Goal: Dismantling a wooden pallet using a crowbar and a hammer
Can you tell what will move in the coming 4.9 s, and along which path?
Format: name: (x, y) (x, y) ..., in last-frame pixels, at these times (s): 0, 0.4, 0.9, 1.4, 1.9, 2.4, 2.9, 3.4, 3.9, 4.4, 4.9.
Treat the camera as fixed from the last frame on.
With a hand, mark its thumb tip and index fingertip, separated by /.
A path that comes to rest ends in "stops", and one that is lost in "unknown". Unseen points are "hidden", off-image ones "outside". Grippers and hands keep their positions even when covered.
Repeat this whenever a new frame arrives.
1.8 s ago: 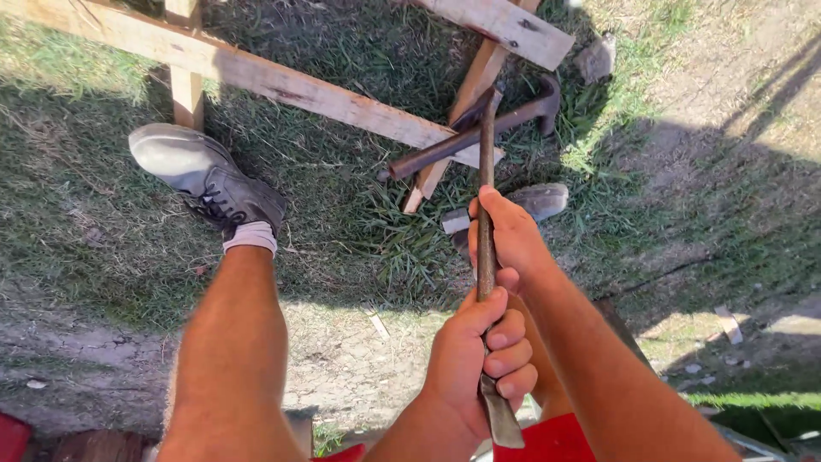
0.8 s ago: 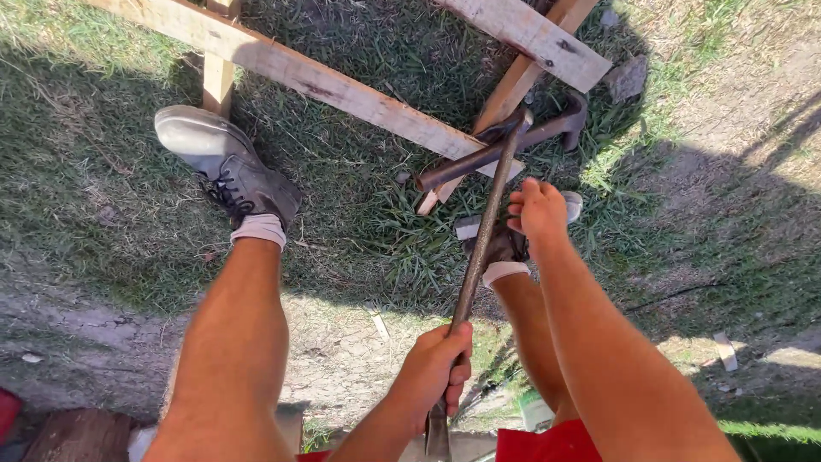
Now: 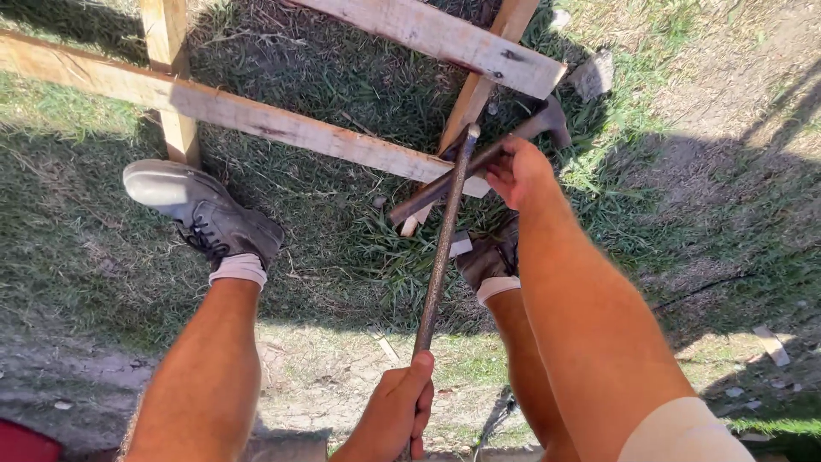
steel crowbar: (439, 269) (435, 272) (429, 286) (435, 291) (447, 296) (463, 296) (466, 285) (428, 279) (430, 270) (466, 283) (474, 279)
rusty claw hammer: (488, 157) (547, 171) (770, 89) (660, 94) (568, 156) (510, 142) stops
wooden pallet: (333, 83) (333, 83) (333, 83) (333, 83) (333, 83) (333, 83) (333, 83) (333, 75) (347, 85) (315, 85) (312, 69)
left hand: (427, 353)/(424, 410) (419, 350)/(415, 407) (419, 345)/(418, 403) (432, 349)/(429, 407) (432, 378)/(460, 370) (459, 354)/(470, 380) (460, 350)/(476, 379) (403, 375)/(398, 380) (373, 370)/(368, 361) (491, 387)/(494, 404) (484, 356)/(494, 391)
right hand: (508, 147)/(502, 148) (548, 151)/(557, 150) outside/(715, 63) (649, 63)/(605, 93) (545, 221)/(578, 192) (459, 291)/(475, 250) (458, 285)/(479, 241) (408, 318)/(430, 285) (389, 311)/(397, 316) (459, 285)/(442, 280) (478, 281)/(482, 248)

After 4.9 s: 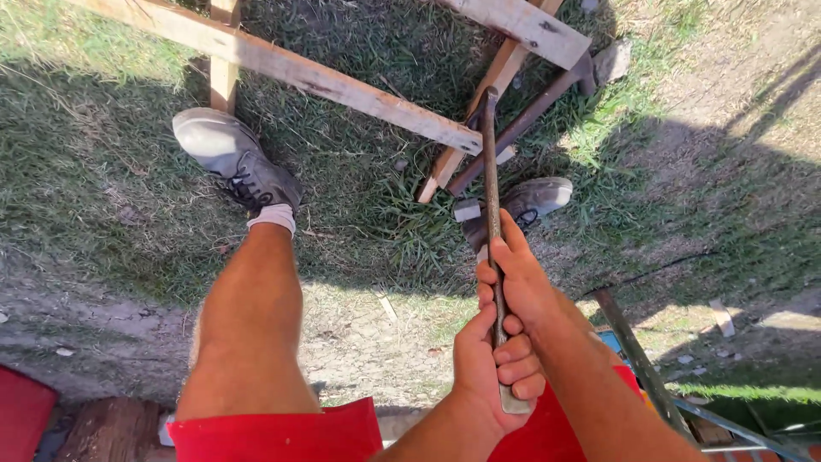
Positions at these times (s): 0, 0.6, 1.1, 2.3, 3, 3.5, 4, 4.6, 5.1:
steel crowbar: (494, 237) (487, 238) (443, 239) (423, 247) (436, 250) (460, 252) (476, 248) stops
rusty claw hammer: (530, 117) (530, 117) (530, 117) (668, 185) (652, 117) (564, 262) (533, 297) (614, 123) (595, 103)
left hand: (499, 302)/(509, 329) (495, 303)/(499, 334) (407, 319)/(414, 356) (399, 324)/(398, 349) (411, 322)/(408, 353) (453, 334)/(464, 330) (462, 311)/(471, 332) (465, 315)/(476, 335) (464, 315)/(477, 338)
right hand: (498, 239)/(499, 213) (483, 242)/(494, 211) (491, 191)/(475, 191) (664, 180)/(621, 191) (613, 131)/(592, 144) (536, 249)/(523, 257) (504, 280)/(484, 286) (593, 132)/(574, 160) (590, 115)/(580, 145)

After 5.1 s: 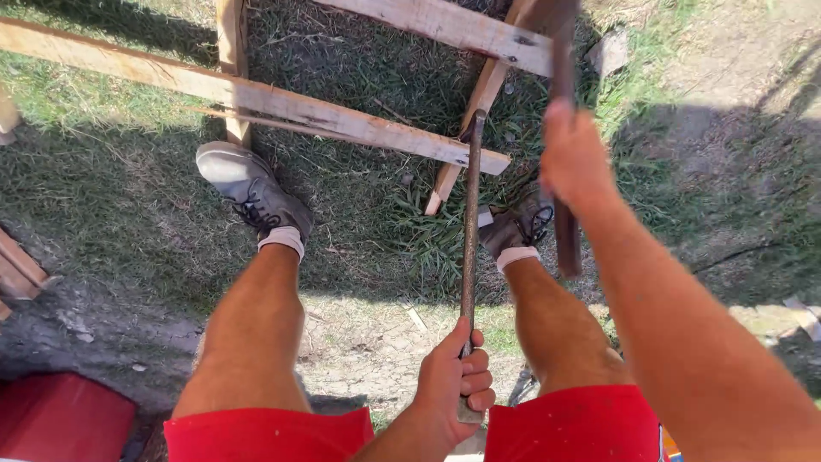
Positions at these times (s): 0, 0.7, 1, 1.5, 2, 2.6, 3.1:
steel crowbar: (468, 257) (470, 261) (467, 266) (470, 262) (467, 272) (510, 232) (453, 273)
rusty claw hammer: (562, 109) (568, 126) (523, 184) (527, 180) (521, 262) (528, 194) (467, 223)
left hand: (464, 324)/(478, 347) (466, 327)/(481, 350) (466, 327)/(480, 353) (468, 326)/(483, 352) (465, 339)/(477, 359) (545, 272)/(555, 299) (452, 306)/(464, 340)
right hand: (567, 120)/(561, 150) (569, 108)/(553, 146) (543, 143)/(545, 174) (540, 146)/(539, 176) (501, 266)/(506, 268) (502, 235)/(520, 218) (449, 256)/(472, 239)

